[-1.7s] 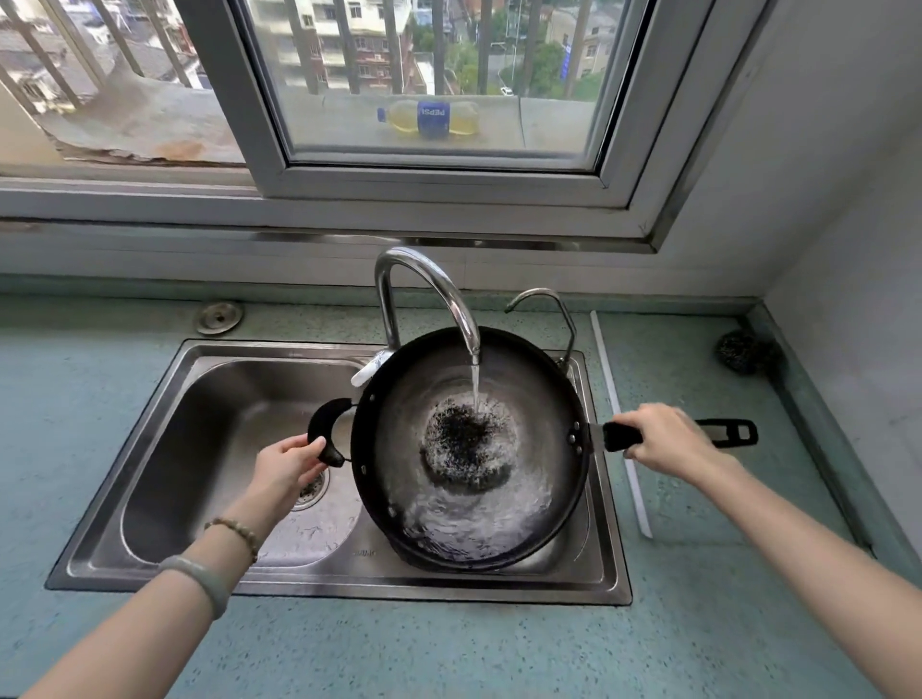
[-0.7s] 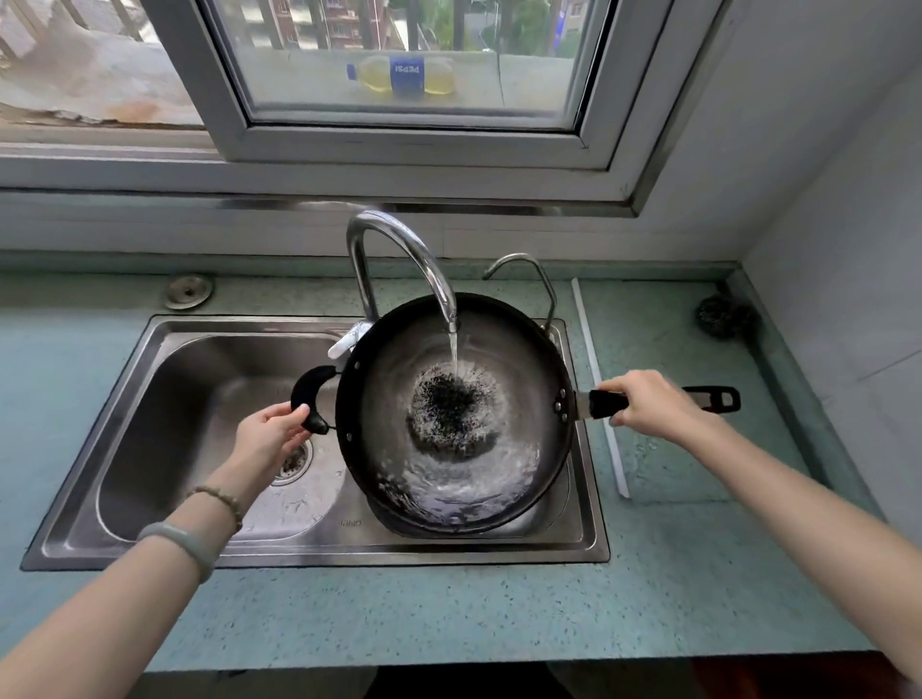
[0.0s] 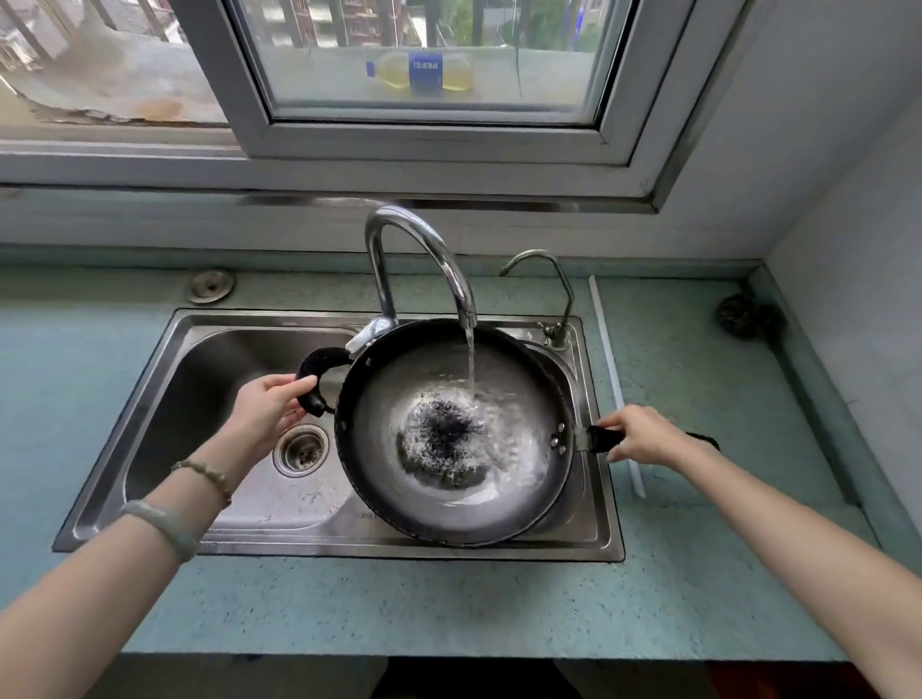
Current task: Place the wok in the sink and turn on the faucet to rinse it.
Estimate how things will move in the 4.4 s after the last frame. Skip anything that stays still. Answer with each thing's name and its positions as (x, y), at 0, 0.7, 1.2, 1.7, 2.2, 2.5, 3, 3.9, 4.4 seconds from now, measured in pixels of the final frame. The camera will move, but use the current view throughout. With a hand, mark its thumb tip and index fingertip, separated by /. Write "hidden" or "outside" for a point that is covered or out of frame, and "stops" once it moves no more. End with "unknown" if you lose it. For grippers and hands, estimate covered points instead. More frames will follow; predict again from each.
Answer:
black wok with two handles: (454, 432) (482, 437) (468, 423) (493, 435) (544, 424) (584, 414) (572, 415) (566, 419) (457, 411)
left hand: (316, 381)/(309, 378) (337, 410)/(335, 415) (321, 410)/(319, 403) (347, 422)/(346, 430) (422, 411)/(422, 421) (467, 405)/(468, 411) (480, 384)/(482, 408) (426, 390)/(422, 399) (306, 340)/(303, 349)
right hand: (611, 465)/(593, 433) (666, 424)/(641, 409) (625, 440)/(606, 410) (668, 405)/(648, 381) (717, 361)/(707, 351) (776, 324)/(755, 329) (743, 316)/(750, 313) (786, 397)/(755, 372) (619, 438)/(603, 409)

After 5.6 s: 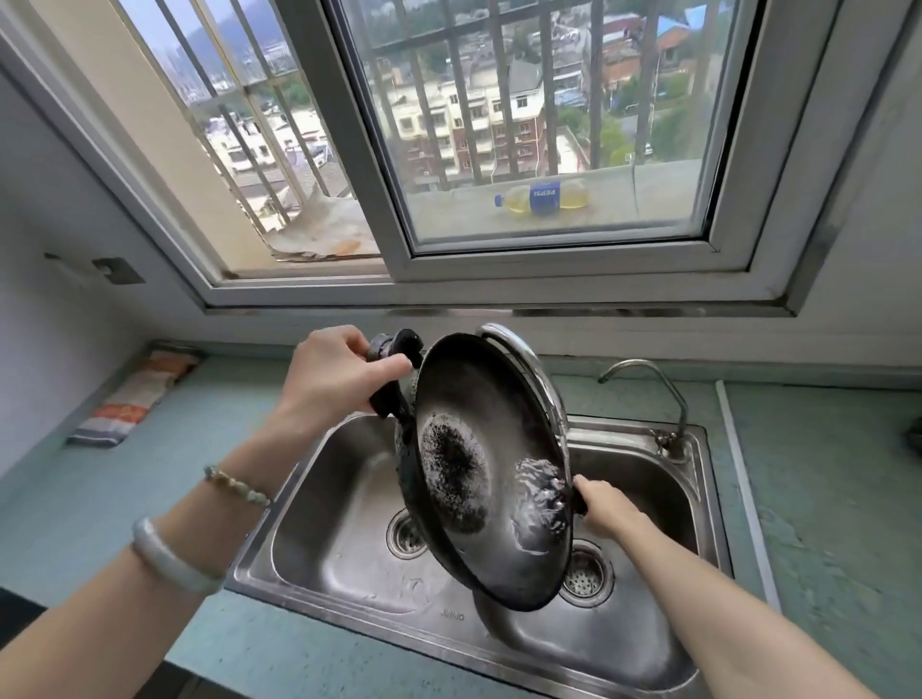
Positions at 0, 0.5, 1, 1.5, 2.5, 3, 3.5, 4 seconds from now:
black wok with two handles: (483, 470) (482, 468) (474, 478) (555, 502) (607, 487) (598, 513) (570, 551) (564, 555)
left hand: (410, 365)/(372, 370) (404, 361)/(367, 367) (324, 402)/(310, 418) (414, 532)/(414, 542) (509, 541)/(518, 540) (504, 531)/(508, 550) (437, 501)/(433, 504) (434, 485)/(431, 494)
right hand: (587, 511)/(579, 495) (579, 509)/(576, 493) (638, 485)/(618, 471) (715, 415)/(695, 405) (701, 328)/(691, 334) (727, 361)/(718, 368) (775, 556)/(750, 519) (750, 557)/(745, 541)

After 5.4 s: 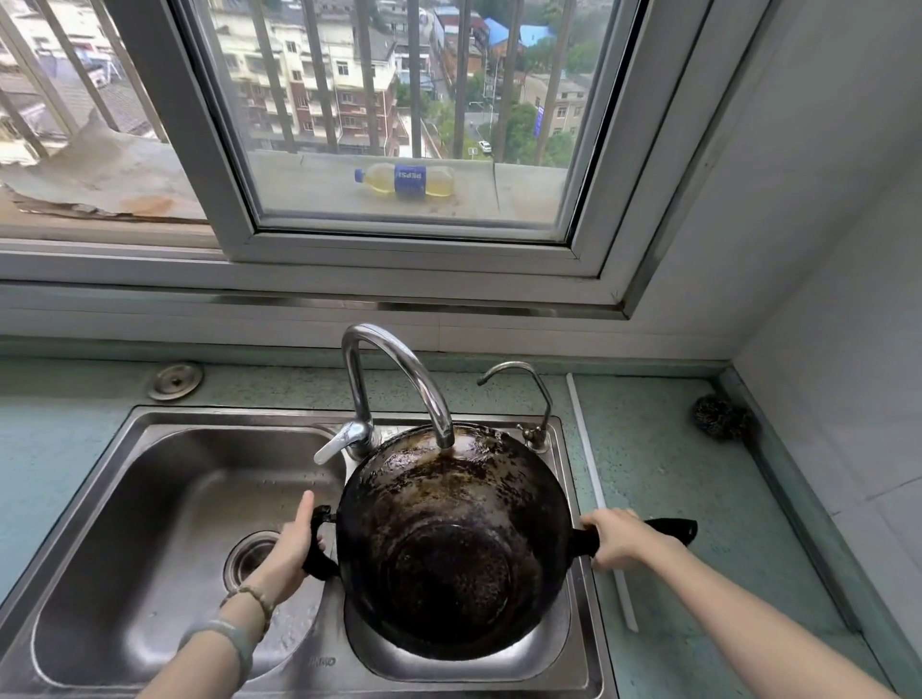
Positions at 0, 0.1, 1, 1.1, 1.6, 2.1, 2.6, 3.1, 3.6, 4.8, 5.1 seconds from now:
black wok with two handles: (454, 542) (452, 539) (432, 545) (442, 545) (448, 530) (462, 528) (443, 533) (469, 537) (462, 530) (453, 531) (456, 538)
left hand: (310, 491)/(328, 525) (308, 489)/(328, 527) (289, 499)/(321, 533) (303, 496)/(335, 529) (302, 484)/(328, 516) (321, 482)/(359, 516) (297, 486)/(333, 511) (332, 502)/(340, 527) (323, 506)/(335, 538) (315, 516)/(319, 538) (315, 514)/(323, 530)
right hand: (606, 558)/(597, 548) (604, 549)/(591, 543) (579, 534)/(563, 522) (590, 538)/(575, 526) (593, 537)/(574, 524) (609, 540)/(593, 525) (594, 534)/(576, 521) (620, 545)/(602, 534) (610, 521)/(584, 505) (593, 531)/(573, 508) (594, 556)/(578, 518)

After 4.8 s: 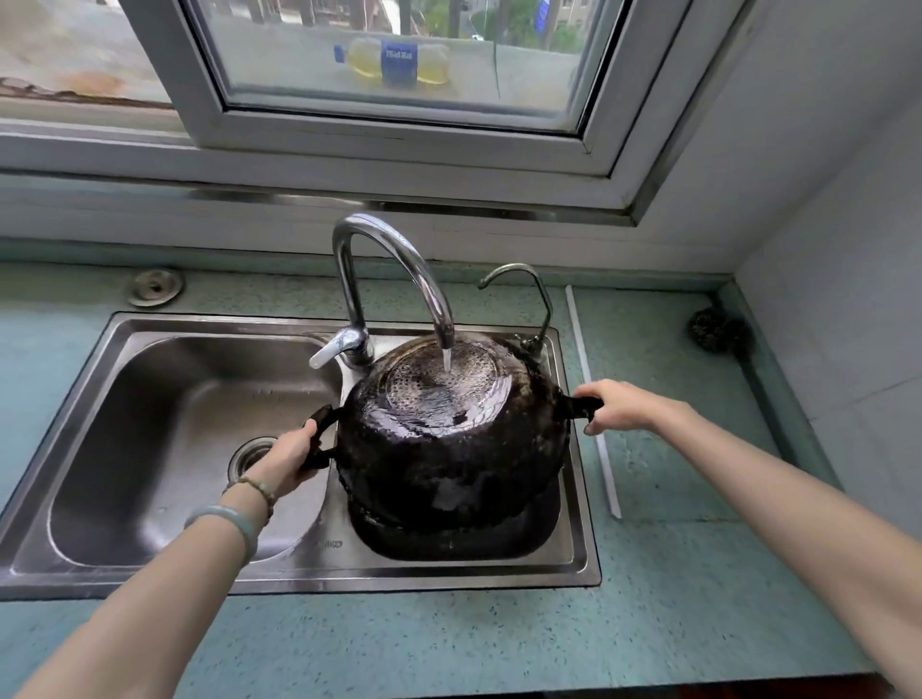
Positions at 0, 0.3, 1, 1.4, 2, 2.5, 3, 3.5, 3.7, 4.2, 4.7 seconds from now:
black wok with two handles: (452, 432) (455, 439) (463, 430) (456, 388) (454, 385) (456, 405) (470, 425) (467, 415) (462, 411) (458, 430) (464, 434)
left hand: (315, 420)/(321, 440) (315, 418)/(324, 433) (321, 421)/(329, 428) (328, 407)/(326, 412) (324, 420)/(322, 429) (315, 433)/(324, 445) (322, 430)/(331, 433) (309, 442)/(320, 435) (317, 437)/(308, 461) (321, 412)/(310, 449) (326, 416)/(315, 434)
right hand: (589, 432)/(570, 412) (587, 455)/(573, 422) (597, 443)/(575, 421) (584, 427)/(576, 428) (579, 409)/(575, 412) (573, 413)/(565, 403) (607, 422)/(590, 400) (602, 428)/(586, 412) (597, 442)/(582, 427) (592, 456)/(591, 453) (599, 449)/(602, 436)

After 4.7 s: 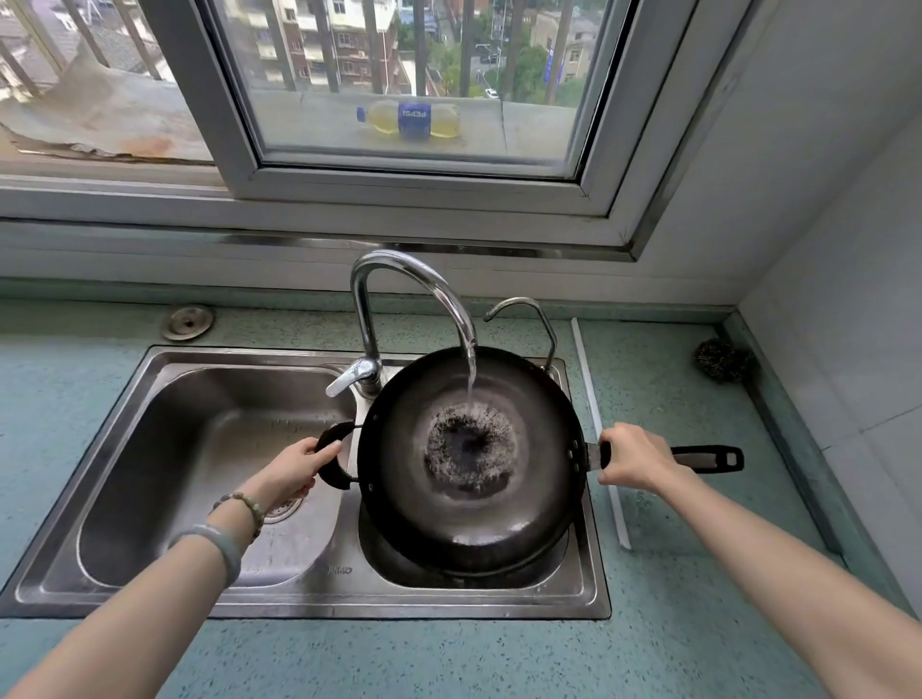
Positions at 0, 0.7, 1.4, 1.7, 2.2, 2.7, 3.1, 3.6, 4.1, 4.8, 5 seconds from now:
black wok with two handles: (471, 461) (465, 480) stops
chrome gooseneck faucet spout: (409, 265) (409, 265) (409, 265) (400, 267) (372, 283) (405, 262) (364, 284) (361, 285) (313, 285) (351, 287) (379, 277)
left hand: (339, 443)/(329, 460) (329, 450)/(333, 465) (331, 462)/(338, 468) (332, 462)/(338, 466) (334, 462)/(338, 467) (334, 463)/(336, 469) (335, 462)/(337, 465) (333, 463)/(336, 468) (329, 464)/(330, 471) (329, 471)/(338, 473) (327, 472)/(335, 474)
right hand: (605, 477)/(607, 463) (589, 472)/(581, 456) (518, 363)/(516, 354) (454, 344)/(457, 323) (398, 378)/(407, 366) (466, 331)/(464, 316) (388, 383)/(400, 368) (379, 387)/(392, 372) (268, 386)/(291, 375) (360, 388)/(370, 389) (423, 373)/(427, 373)

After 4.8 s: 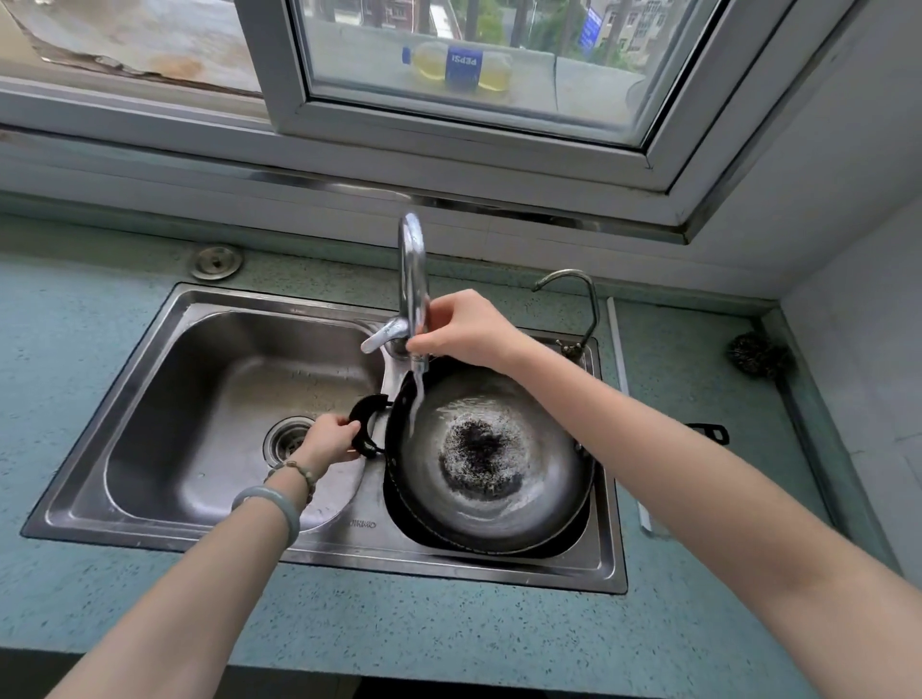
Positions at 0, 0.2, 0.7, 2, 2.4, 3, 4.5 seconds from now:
black wok with two handles: (490, 453) (489, 450) (488, 448) (491, 450) (491, 450) (491, 450) (516, 428)
chrome gooseneck faucet spout: (412, 239) (442, 231) (459, 226) (465, 224) (473, 199) (476, 189) (476, 189)
left hand: (356, 427)/(363, 430) (353, 428)/(360, 431) (354, 416)/(364, 421) (369, 385)/(372, 342) (369, 386)/(373, 340) (368, 387)/(374, 342) (358, 413)/(365, 430)
right hand: (410, 347)/(419, 349) (473, 338)/(478, 338) (501, 325)/(501, 317) (503, 318)/(509, 309) (532, 255)/(538, 232) (558, 249)/(561, 214) (678, 397)/(654, 389)

